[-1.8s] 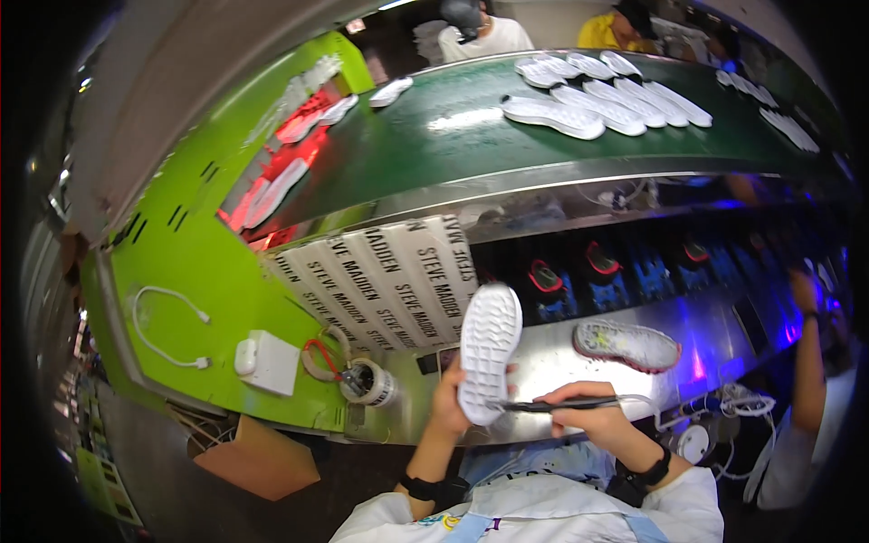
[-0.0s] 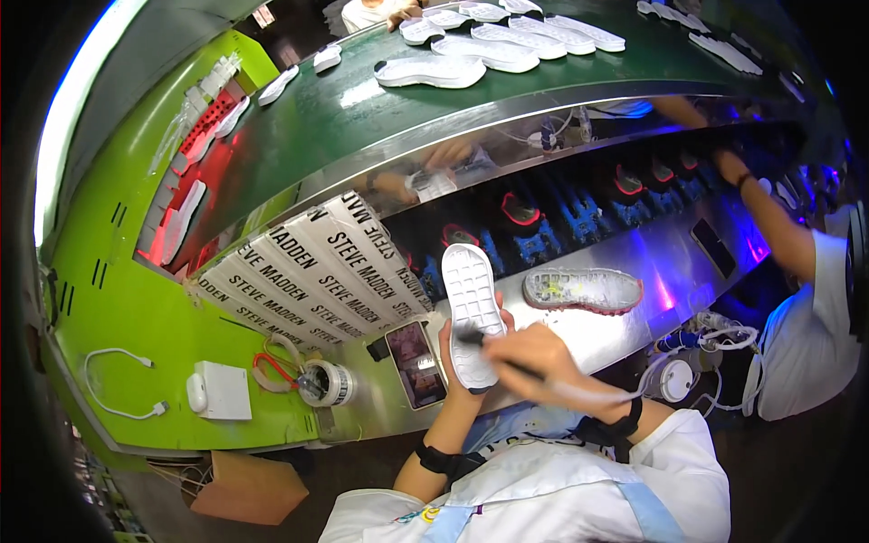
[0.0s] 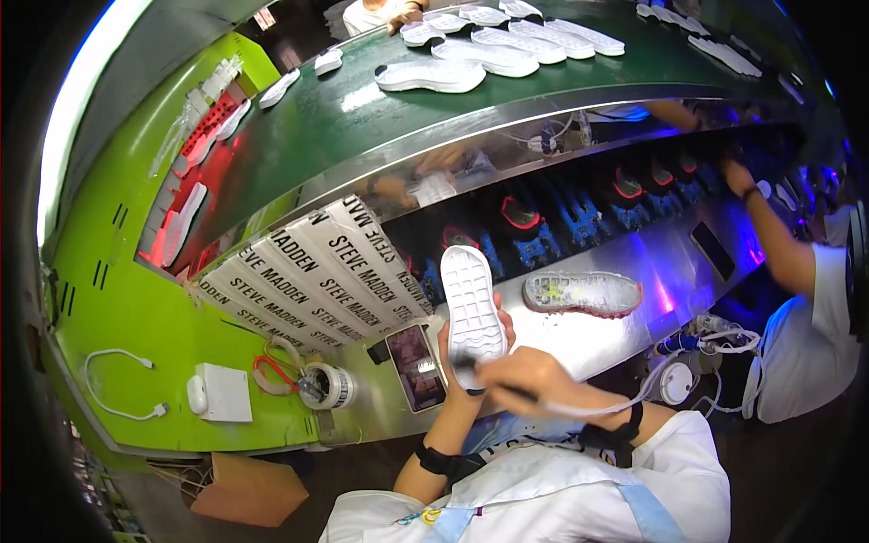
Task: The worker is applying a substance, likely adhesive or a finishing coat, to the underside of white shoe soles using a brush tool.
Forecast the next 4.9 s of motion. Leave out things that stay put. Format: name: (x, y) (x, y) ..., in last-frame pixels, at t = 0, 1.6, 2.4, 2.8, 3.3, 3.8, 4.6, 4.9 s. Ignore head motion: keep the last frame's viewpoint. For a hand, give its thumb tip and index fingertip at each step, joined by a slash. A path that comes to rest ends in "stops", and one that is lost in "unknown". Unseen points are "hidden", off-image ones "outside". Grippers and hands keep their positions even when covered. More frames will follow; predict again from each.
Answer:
black glue brush with tube: (502, 384) (604, 323) (541, 319) (585, 289) (590, 288) (563, 292) (510, 373) (532, 404)
white shoe sole: (472, 316) (237, 197) (184, 212) (193, 205) (225, 182) (210, 199) stops
white shoe sole: (430, 75) (430, 75) (470, 322) (552, 317) (558, 313) (531, 315) (470, 311) (533, 354)
left hand: (448, 322)/(482, 293) (303, 186)/(334, 168) (460, 331)/(454, 305) (184, 216)/(185, 211) (224, 225)/(187, 215) (443, 309)/(453, 288) (444, 324)/(482, 305) (514, 337)/(534, 336)
right hand: (502, 382)/(492, 371) (619, 314)/(595, 325) (544, 334)/(540, 311) (593, 296)/(585, 275) (598, 293)/(591, 275) (566, 300)/(558, 279) (514, 381)/(497, 368) (534, 410)/(518, 401)

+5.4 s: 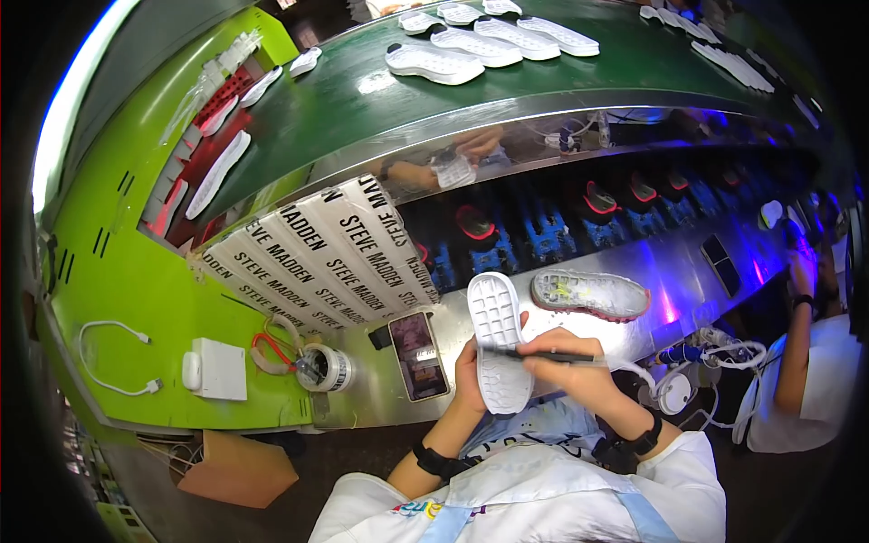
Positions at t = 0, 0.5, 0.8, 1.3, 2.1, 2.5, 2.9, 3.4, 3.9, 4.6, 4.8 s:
black glue brush with tube: (540, 356) (534, 381) (528, 380) (541, 386) (631, 333) (619, 328) (530, 362) (523, 383) (545, 402) (523, 394) (539, 385)
white shoe sole: (500, 342) (483, 322) (495, 312) (532, 338) (304, 190) (203, 187) stops
white shoe sole: (434, 62) (434, 62) (434, 62) (434, 62) (434, 62) (362, 78) (445, 326) (481, 318) (503, 371) (489, 314) (493, 311)
left hand: (476, 332)/(510, 309) (462, 315)/(499, 297) (472, 298)/(517, 295) (535, 312)/(550, 326) (308, 190)/(347, 162) (364, 80)/(352, 90) (415, 332)/(451, 305) (453, 320)/(490, 308) (521, 335)/(524, 353) (461, 312)/(504, 291) (464, 307)/(514, 293)
right hand: (531, 370)/(524, 349) (512, 395)/(505, 386) (520, 378)/(512, 382) (533, 389)/(529, 390) (656, 326)/(625, 330) (612, 340)/(618, 314) (533, 377)/(522, 356) (509, 396)/(497, 382) (547, 409)/(529, 406) (511, 395)/(504, 387) (527, 388)/(518, 391)

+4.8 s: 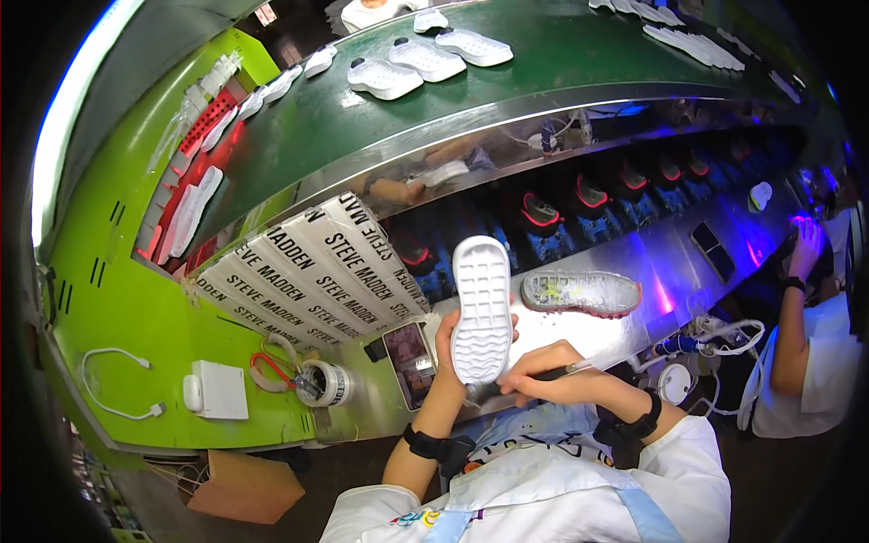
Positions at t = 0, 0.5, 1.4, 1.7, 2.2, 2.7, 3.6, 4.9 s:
black glue brush with tube: (530, 379) (547, 386) (583, 331) (596, 292) (582, 286) (494, 383) (571, 369) (550, 394)
white shoe sole: (481, 311) (528, 336) (189, 207) stops
white shoe sole: (384, 79) (384, 79) (384, 79) (384, 79) (318, 138) (483, 331) (507, 361) (536, 336)
left hand: (453, 310)/(501, 293) (524, 316)/(543, 323) (345, 93)/(334, 112) (323, 97)/(325, 116) (306, 172)/(314, 147) (457, 338)/(488, 324) (507, 329)/(517, 353) (526, 316)/(547, 325)
right hand: (518, 382)/(510, 387) (537, 398)/(531, 391) (574, 340)/(575, 319) (597, 303)/(595, 281) (591, 290)/(583, 273) (494, 393)/(485, 379) (563, 386)/(550, 376) (538, 402)/(531, 397)

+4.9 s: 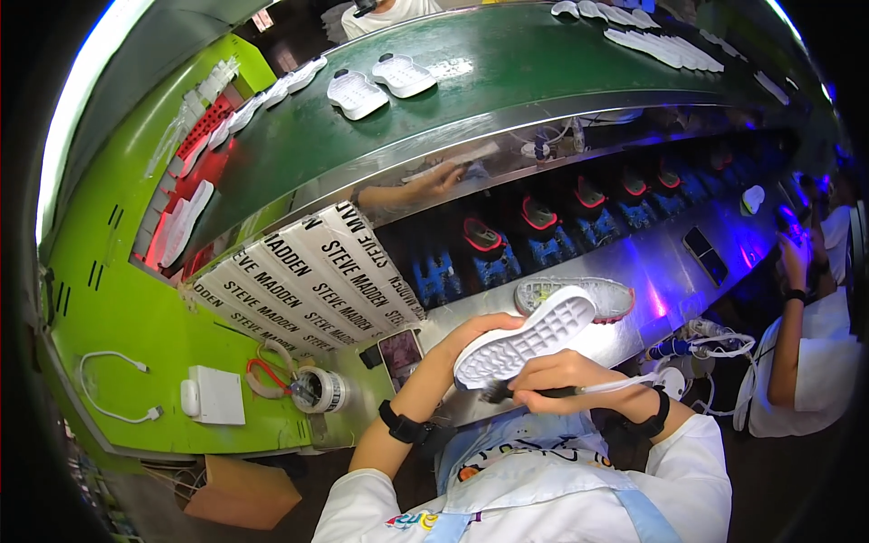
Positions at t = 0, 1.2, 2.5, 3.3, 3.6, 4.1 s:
black glue brush with tube: (540, 392) (611, 313) (542, 407) (525, 377) (532, 387) (566, 377)
white shoe sole: (525, 337) (195, 206) stops
white shoe sole: (357, 95) (331, 136) (491, 379) (479, 317) (503, 318) (522, 348)
left hand: (516, 318)/(537, 327) (323, 163)/(320, 144) (511, 345)/(514, 362) (449, 317)/(496, 298) (471, 309)/(519, 307) (524, 322)/(539, 328)
right hand: (529, 400)/(522, 395) (609, 324)/(606, 298) (543, 407)/(526, 406) (506, 380)/(497, 383) (521, 393)/(514, 392) (564, 380)/(558, 380)

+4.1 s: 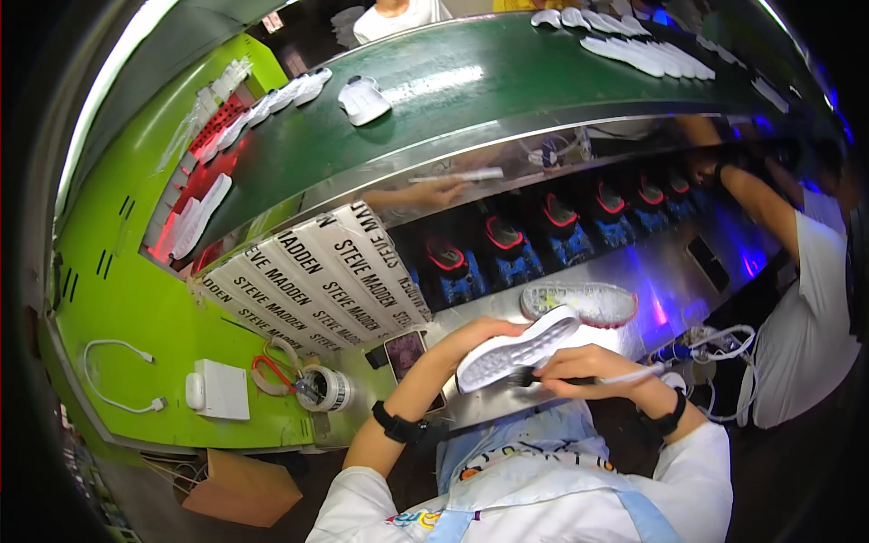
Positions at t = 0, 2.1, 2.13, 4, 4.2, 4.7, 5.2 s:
black glue brush with tube: (559, 379) (512, 392) (513, 399) (543, 391) (563, 372) (608, 330) (614, 311)
white shoe sole: (517, 349) (223, 199) stops
white shoe sole: (363, 100) (520, 338) (521, 346) (536, 344) (522, 349) (286, 192) (235, 192)
left hand: (520, 327)/(534, 333) (493, 322)/(514, 327) (499, 326)/(519, 332) (530, 323)/(546, 333) (528, 323)/(540, 338) (306, 209)/(327, 182) (544, 85)/(537, 69)
right hand: (558, 381)/(552, 381) (513, 403)/(498, 396) (518, 408)/(502, 402) (533, 396)/(529, 394) (557, 377)/(553, 382) (633, 314)/(605, 329) (611, 322)/(614, 301)

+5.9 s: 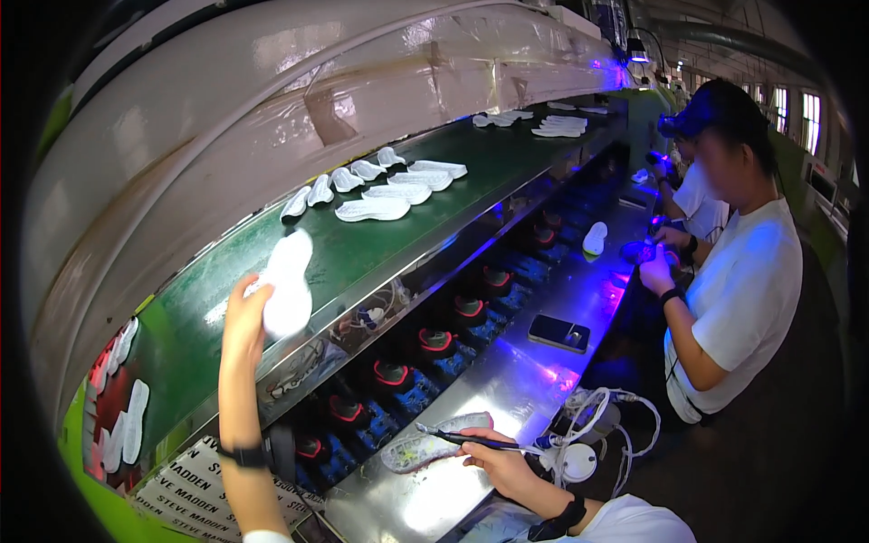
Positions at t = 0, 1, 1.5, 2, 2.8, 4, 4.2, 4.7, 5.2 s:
black glue brush with tube: (468, 440) outside (422, 516) (386, 481) (393, 523) (460, 449) (479, 434) (445, 478) outside
white shoe sole: (287, 282) (354, 497) (375, 522) (356, 497) (348, 482) (209, 355) stops
white shoe sole: (372, 209) (372, 209) (372, 209) (372, 209) (372, 209) (372, 209) (335, 245) (344, 476) (363, 495)
left hand: (269, 287)/(262, 276) (336, 496)/(367, 483) (353, 487)/(388, 494) (335, 506)/(364, 480) (326, 496)/(367, 467) (358, 241)/(342, 219) (351, 234)/(338, 227) (325, 478)/(351, 452) (351, 505)/(373, 488)
right hand: (468, 448)/(460, 434) outside (429, 529)/(411, 526) (381, 491)/(371, 478) (384, 529)/(384, 531) (470, 447)/(460, 444) (475, 440)/(474, 424) (451, 484)/(441, 472) outside/(382, 541)

